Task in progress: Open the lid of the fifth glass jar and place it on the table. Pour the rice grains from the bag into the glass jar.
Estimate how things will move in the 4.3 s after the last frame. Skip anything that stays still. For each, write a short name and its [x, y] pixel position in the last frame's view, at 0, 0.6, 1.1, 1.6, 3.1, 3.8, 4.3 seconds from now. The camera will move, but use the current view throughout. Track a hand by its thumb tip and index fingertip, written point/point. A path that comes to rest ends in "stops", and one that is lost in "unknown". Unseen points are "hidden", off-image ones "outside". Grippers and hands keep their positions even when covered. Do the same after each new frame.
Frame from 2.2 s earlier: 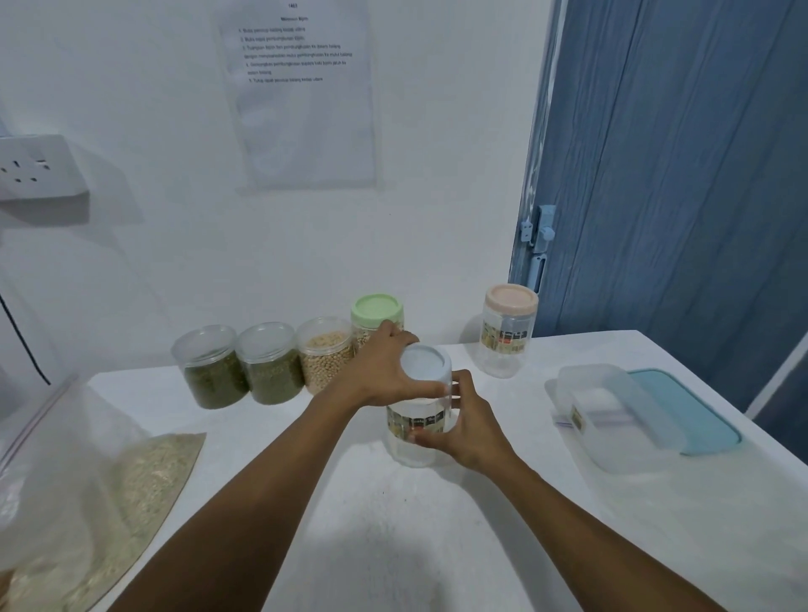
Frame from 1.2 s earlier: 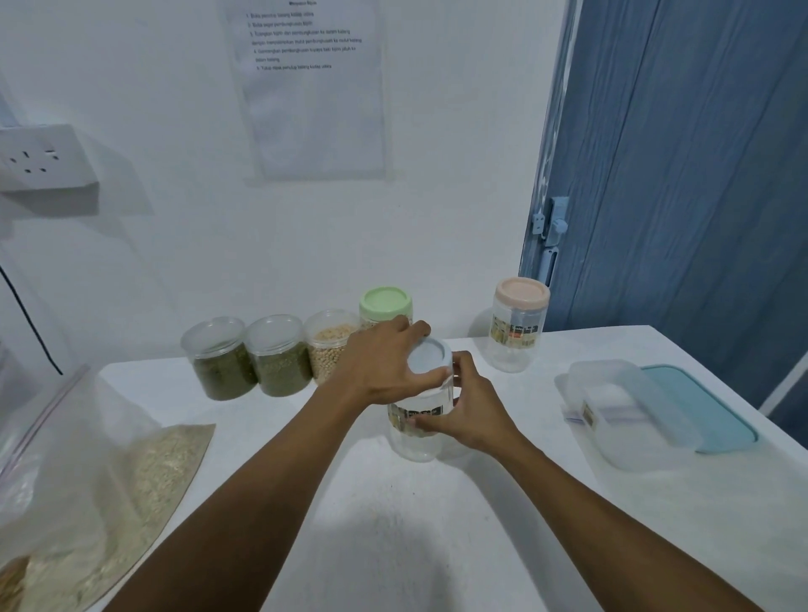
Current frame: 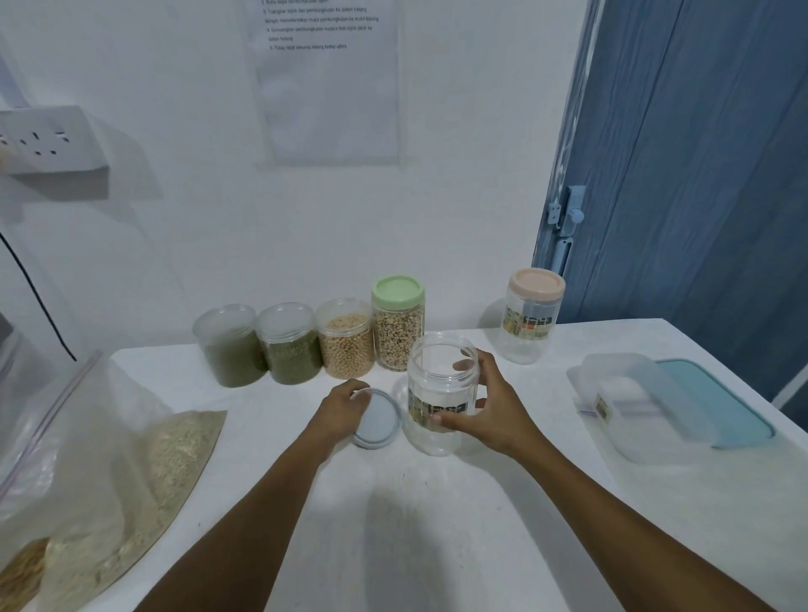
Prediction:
clear zip bag of rice: [114, 480] [114, 480] [114, 480] [114, 480] [254, 440] [254, 448] [254, 451]
left hand: [367, 393]/[374, 393] [377, 443]/[368, 398] [332, 469]/[321, 430] [130, 437]/[104, 403] [226, 363]/[224, 376] [220, 378]/[213, 380] [227, 366]/[214, 388]
right hand: [433, 416]/[460, 350] [427, 426]/[460, 370] [416, 454]/[464, 429] [268, 500]/[258, 502] [303, 362]/[306, 356] [261, 372]/[256, 364] [254, 370]/[250, 365]

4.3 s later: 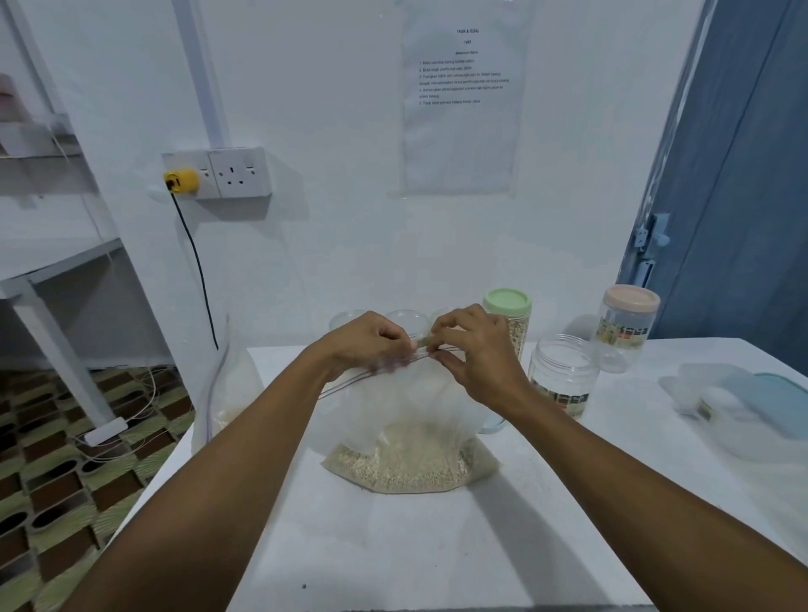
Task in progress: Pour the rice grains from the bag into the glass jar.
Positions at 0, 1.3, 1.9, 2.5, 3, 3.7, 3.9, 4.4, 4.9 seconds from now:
clear zip bag of rice: [409, 427] [416, 423] [418, 422] [420, 420] [434, 387] [447, 322] [450, 320] [472, 290] [477, 291]
left hand: [417, 347]/[408, 364] [378, 332]/[365, 325] [365, 363]/[356, 364] [368, 401]/[367, 384] [374, 426]/[374, 407] [365, 317]/[357, 329] [363, 308]/[359, 321] [389, 255]/[387, 268] [404, 233]/[398, 250]
right hand: [430, 353]/[430, 348] [474, 366]/[477, 369] [454, 339]/[454, 333] [390, 347]/[393, 349] [408, 297]/[412, 306] [478, 215]/[481, 226] [482, 208]/[485, 219] [544, 188]/[541, 199] [562, 195]/[562, 198]

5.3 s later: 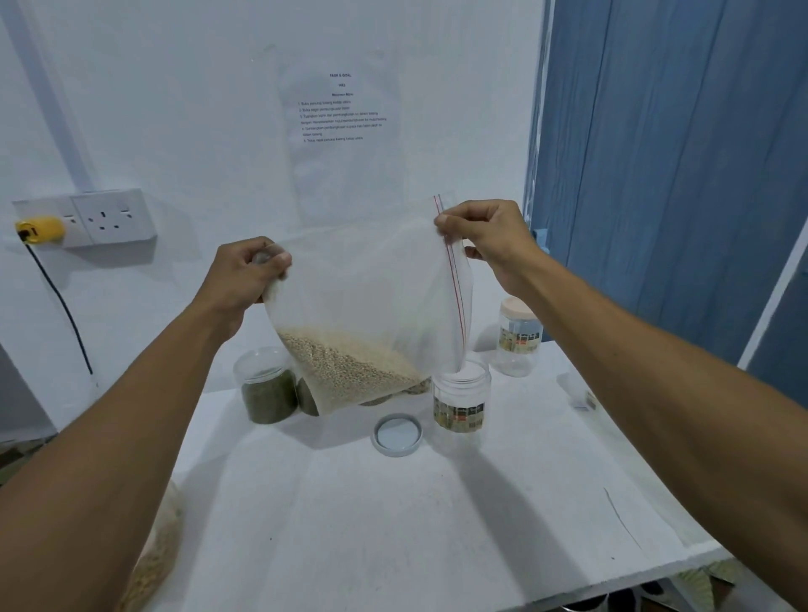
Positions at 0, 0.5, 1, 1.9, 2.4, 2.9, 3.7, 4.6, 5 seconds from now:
clear zip bag of rice: [371, 309] [377, 310] [382, 300] [396, 286] [396, 282] [395, 277] [396, 274] [399, 270] [400, 269]
left hand: [290, 255]/[289, 267] [297, 246]/[291, 258] [313, 221]/[306, 231] [340, 184]/[331, 193] [344, 177]/[338, 187] [348, 169]/[341, 176] [346, 163]/[343, 170] [361, 150]/[347, 167] [359, 152]/[351, 163]
right hand: [438, 221]/[438, 224] [450, 226]/[451, 233] [467, 223]/[467, 228] [492, 221]/[491, 226] [496, 223]/[493, 229] [498, 220]/[495, 229] [501, 219]/[496, 225] [508, 221]/[503, 230] [508, 220]/[509, 224]

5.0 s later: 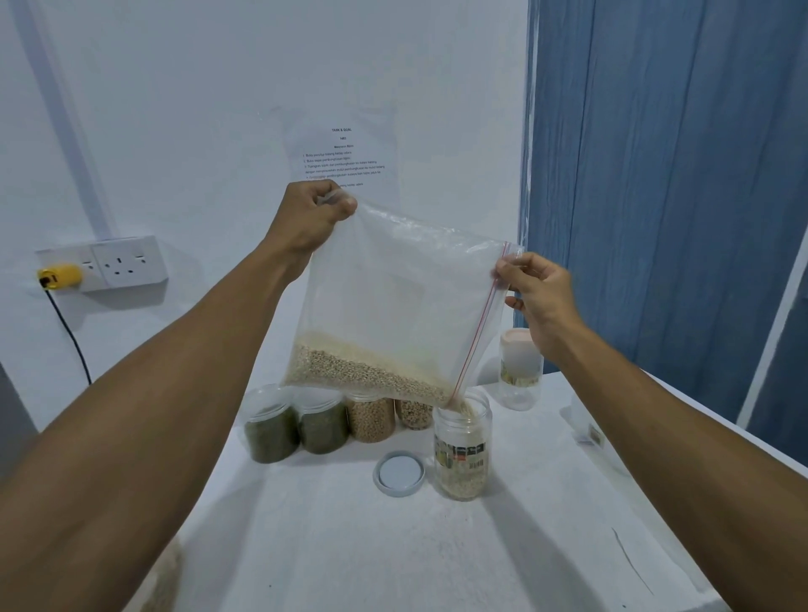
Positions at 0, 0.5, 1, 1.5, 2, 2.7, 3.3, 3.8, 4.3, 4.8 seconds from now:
left hand: [356, 203]/[350, 213] [362, 199]/[351, 211] [366, 199]/[356, 210] [366, 201]/[355, 212] [373, 198]/[363, 210] [381, 199]/[370, 211] [391, 199]/[379, 208] [383, 205]/[373, 219] [379, 198]/[373, 212] [381, 197]/[372, 210]
right hand: [498, 261]/[499, 265] [502, 262]/[503, 265] [507, 261]/[507, 265] [506, 263]/[506, 267] [512, 262]/[509, 265] [513, 269]/[510, 273] [513, 278]/[511, 281] [494, 281]/[507, 276] [496, 277]/[502, 275] [506, 278]/[508, 276]

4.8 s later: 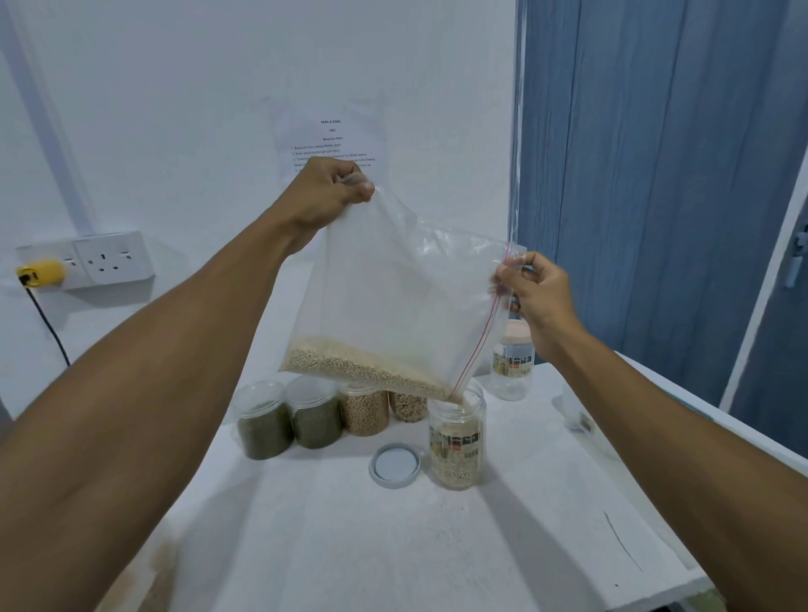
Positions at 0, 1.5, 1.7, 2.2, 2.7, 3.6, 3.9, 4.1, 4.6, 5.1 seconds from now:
left hand: [374, 187]/[365, 201] [379, 177]/[360, 192] [377, 185]/[358, 199] [373, 182]/[359, 195] [377, 190]/[376, 202] [383, 191]/[378, 205] [390, 179]/[382, 194] [392, 183]/[382, 194] [404, 182]/[395, 194] [413, 177]/[403, 189]

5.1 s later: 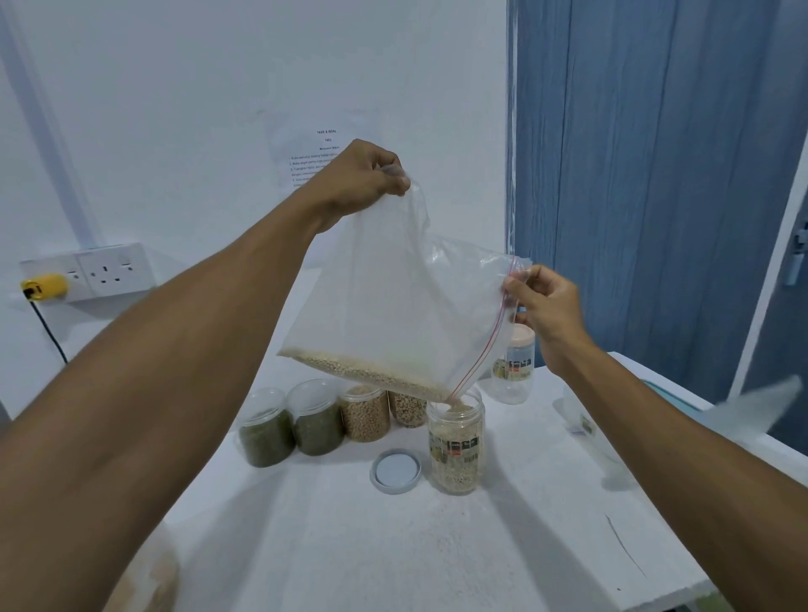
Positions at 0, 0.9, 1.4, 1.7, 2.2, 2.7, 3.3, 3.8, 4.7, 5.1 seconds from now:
clear zip bag of rice: [400, 300] [403, 304] [408, 304] [407, 305] [409, 293] [428, 293] [455, 291] [449, 298] [437, 302] [434, 293]
left hand: [405, 186]/[396, 197] [415, 185]/[397, 195] [420, 189]/[401, 199] [417, 191]/[399, 201] [400, 181]/[385, 195] [410, 186]/[397, 200] [422, 193]/[408, 208] [414, 201]/[401, 217] [405, 198]/[393, 215] [417, 185]/[404, 202]
right hand: [508, 276]/[508, 276] [513, 275]/[514, 276] [517, 279]/[518, 280] [514, 282]/[516, 282] [514, 273]/[514, 273] [512, 280]/[514, 279] [515, 293]/[518, 293] [514, 298]/[516, 298] [508, 302]/[510, 302] [521, 294]/[523, 293]

